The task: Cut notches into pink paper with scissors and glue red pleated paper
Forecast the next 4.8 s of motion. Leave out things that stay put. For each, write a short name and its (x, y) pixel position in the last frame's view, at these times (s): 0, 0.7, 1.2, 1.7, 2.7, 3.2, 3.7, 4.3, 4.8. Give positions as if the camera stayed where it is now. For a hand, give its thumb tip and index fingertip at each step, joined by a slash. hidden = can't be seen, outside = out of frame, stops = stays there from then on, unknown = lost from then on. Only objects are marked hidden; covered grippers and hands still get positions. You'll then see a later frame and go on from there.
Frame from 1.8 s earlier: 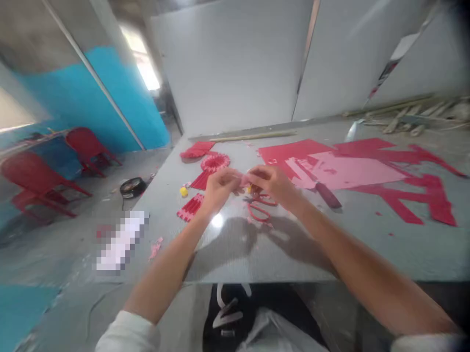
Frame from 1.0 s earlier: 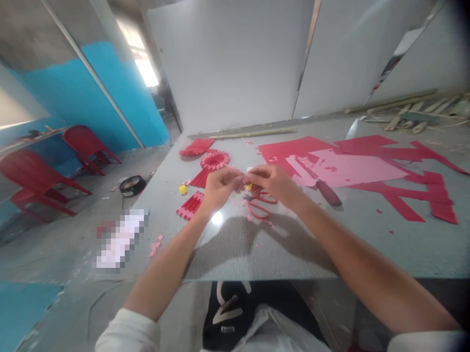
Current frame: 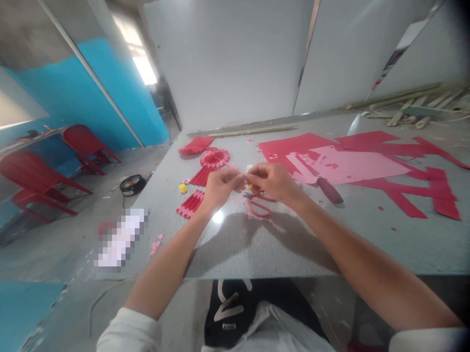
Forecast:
left hand: (246, 175)/(246, 180) (188, 192)/(183, 188) (141, 226)/(119, 218) unknown

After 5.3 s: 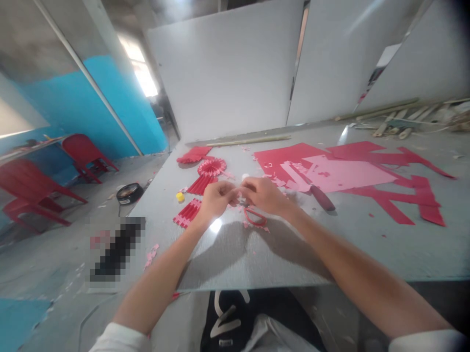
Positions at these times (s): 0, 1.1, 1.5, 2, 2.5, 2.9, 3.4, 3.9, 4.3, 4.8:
left hand: (242, 190)/(238, 194) (241, 187)/(237, 193) (236, 182)/(233, 188) (236, 181)/(237, 185) (240, 186)/(238, 184) (239, 190)/(238, 184) (239, 186)/(238, 185) stops
right hand: (242, 189)/(244, 197) (241, 188)/(247, 199) (240, 188)/(239, 187) (238, 185)/(236, 185) (239, 184)/(239, 188) (238, 184)/(241, 191) (237, 186)/(239, 190) (238, 185)/(239, 187) stops

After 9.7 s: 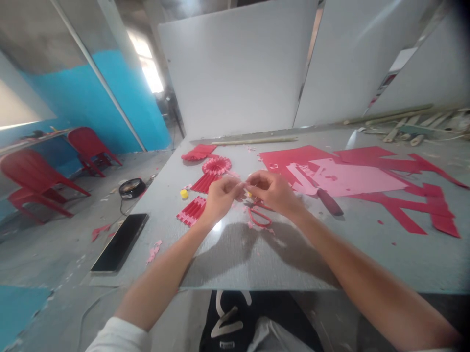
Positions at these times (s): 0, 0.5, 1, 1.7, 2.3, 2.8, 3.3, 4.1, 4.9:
small folded pink paper strip: (245, 184) (245, 183) (245, 185) (232, 178) (228, 177) (227, 177) (236, 180) (232, 177) (232, 177)
red-handled scissors: (257, 212) (257, 212) (257, 212) (256, 212) (252, 196) (259, 185) (255, 186) (256, 186) (251, 199)
left hand: (247, 183)/(244, 189) (248, 187)/(249, 189) (249, 186)/(248, 185) (236, 180)/(232, 176) (230, 178)/(227, 175) (228, 178)/(224, 171) (240, 186)/(240, 176) (235, 180)/(234, 174) (235, 182)/(233, 171)
right hand: (246, 187)/(247, 186) (246, 183)/(247, 186) (249, 183)/(245, 181) (262, 211)/(261, 210) (253, 200)/(251, 192) (247, 179)/(253, 178) (244, 185)/(252, 173) (245, 183)/(252, 175) (236, 195)/(244, 188)

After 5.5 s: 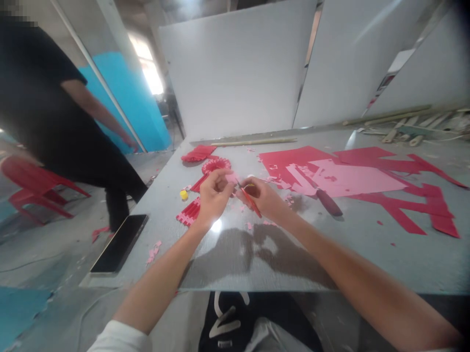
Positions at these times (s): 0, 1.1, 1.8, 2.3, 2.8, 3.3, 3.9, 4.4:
left hand: (234, 184)/(234, 173) (236, 182)/(233, 174) (237, 183)/(234, 175) (236, 178)/(232, 177) (237, 182)/(237, 190) stops

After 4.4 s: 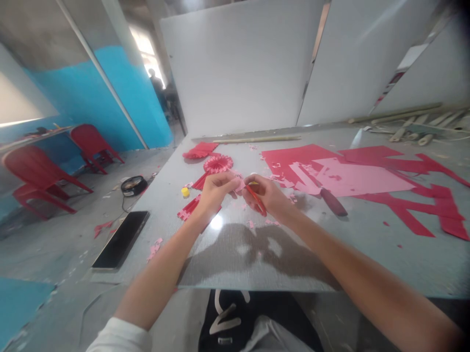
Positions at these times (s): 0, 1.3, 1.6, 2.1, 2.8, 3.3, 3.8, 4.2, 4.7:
left hand: (242, 181)/(241, 190) (240, 180)/(238, 189) (239, 176)/(236, 180) (240, 177)/(235, 176) (236, 181)/(233, 172) (234, 183)/(232, 173) (233, 190)/(236, 178) stops
right hand: (241, 193)/(247, 188) (241, 191)/(247, 188) (241, 191)/(247, 187) (242, 191)/(247, 187) (242, 193)/(247, 188) (242, 197)/(246, 192) (243, 204)/(244, 198) stops

